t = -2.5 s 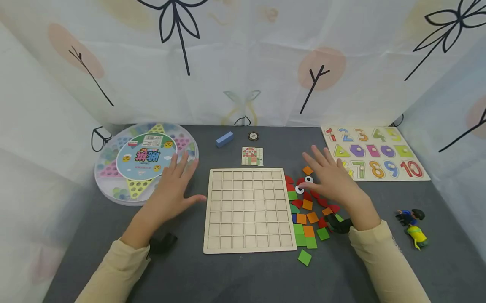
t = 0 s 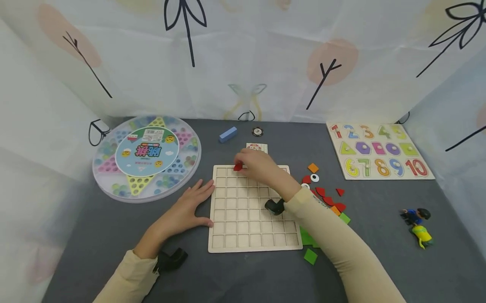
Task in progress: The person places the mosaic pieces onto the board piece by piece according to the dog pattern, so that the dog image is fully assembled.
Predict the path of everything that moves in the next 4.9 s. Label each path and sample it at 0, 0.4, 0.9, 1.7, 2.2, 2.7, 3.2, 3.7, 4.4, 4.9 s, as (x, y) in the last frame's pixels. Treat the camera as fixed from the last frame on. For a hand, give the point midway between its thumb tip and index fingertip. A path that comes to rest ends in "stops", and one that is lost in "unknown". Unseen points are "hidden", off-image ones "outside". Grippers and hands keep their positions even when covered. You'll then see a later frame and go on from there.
orange square tile: (313, 168) (313, 168) (313, 168) (304, 163) (246, 167) (241, 171) stops
red quarter-circle tile: (306, 179) (306, 179) (306, 179) (306, 179) (306, 179) (306, 179) (306, 179) (306, 177) (277, 167) (251, 168)
right hand: (235, 169) (227, 173) (255, 163) (297, 165) (239, 170) (234, 172) (296, 171) (299, 178) (268, 170) (244, 171)

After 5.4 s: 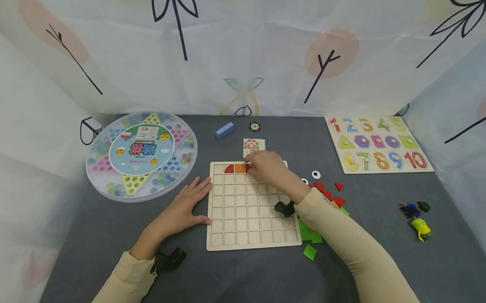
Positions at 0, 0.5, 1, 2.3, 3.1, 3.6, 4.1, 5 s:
red quarter-circle tile: (294, 180) (294, 180) (293, 178) (278, 168) (218, 178) stops
right hand: (244, 167) (299, 173) (286, 180) (273, 171) (213, 179) (222, 175) (289, 184) (288, 186)

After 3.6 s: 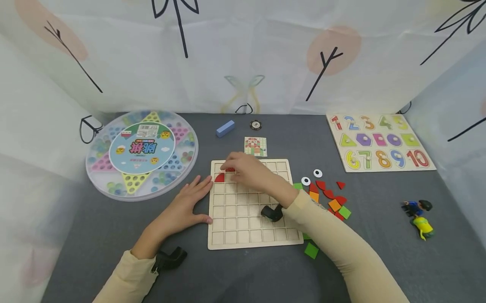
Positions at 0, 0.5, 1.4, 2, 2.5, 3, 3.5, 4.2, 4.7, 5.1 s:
green square tile: (298, 186) (298, 186) (298, 183) (222, 184) (217, 187) stops
red quarter-circle tile: (304, 196) (304, 196) (304, 196) (304, 196) (304, 196) (304, 196) (304, 196) (303, 190) (299, 183) (229, 195)
right hand: (223, 174) (290, 183) (290, 185) (216, 185) (212, 189) (222, 187) (297, 196) (296, 193) (290, 188) (227, 196)

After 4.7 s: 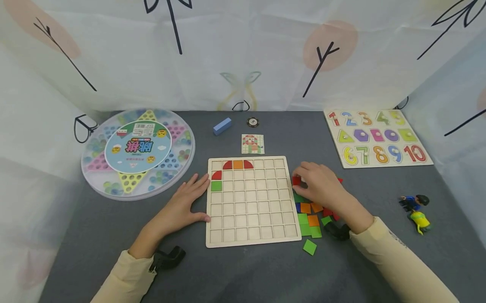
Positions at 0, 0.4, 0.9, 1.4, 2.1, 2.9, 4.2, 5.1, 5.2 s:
red quarter-circle tile: (297, 180) (226, 193) (214, 197) stops
round white eye tile: (304, 177) (304, 177) (304, 177) (304, 177) (303, 177) (228, 176) stops
right hand: (288, 185) (224, 194) (210, 198) (253, 177) (296, 178) (224, 177) (288, 164) (337, 181) (337, 181)

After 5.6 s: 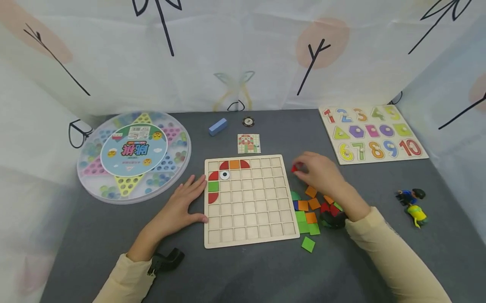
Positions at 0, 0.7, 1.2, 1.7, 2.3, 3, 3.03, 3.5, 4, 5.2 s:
small red triangle tile: (295, 168) (235, 175) stops
round white eye tile: (312, 167) (312, 167) (312, 167) (312, 167) (254, 171) (245, 174) stops
right hand: (290, 172) (229, 175) (264, 164) (307, 169) (249, 173) (251, 172) (256, 171) (308, 174) (307, 181) (310, 178)

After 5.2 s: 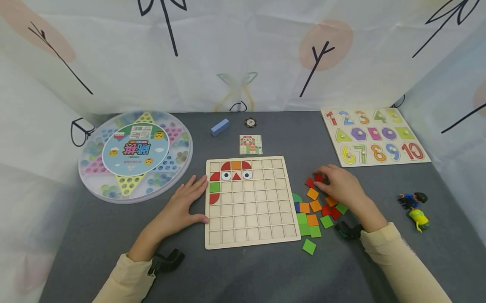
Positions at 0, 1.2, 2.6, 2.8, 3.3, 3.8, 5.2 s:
red quarter-circle tile: (319, 178) (257, 181) (226, 187) stops
red quarter-circle tile: (310, 183) (310, 183) (310, 183) (310, 183) (307, 182) (307, 180) (277, 182)
right hand: (312, 180) (254, 184) (289, 177) (309, 180) (304, 183) (301, 184) (271, 186)

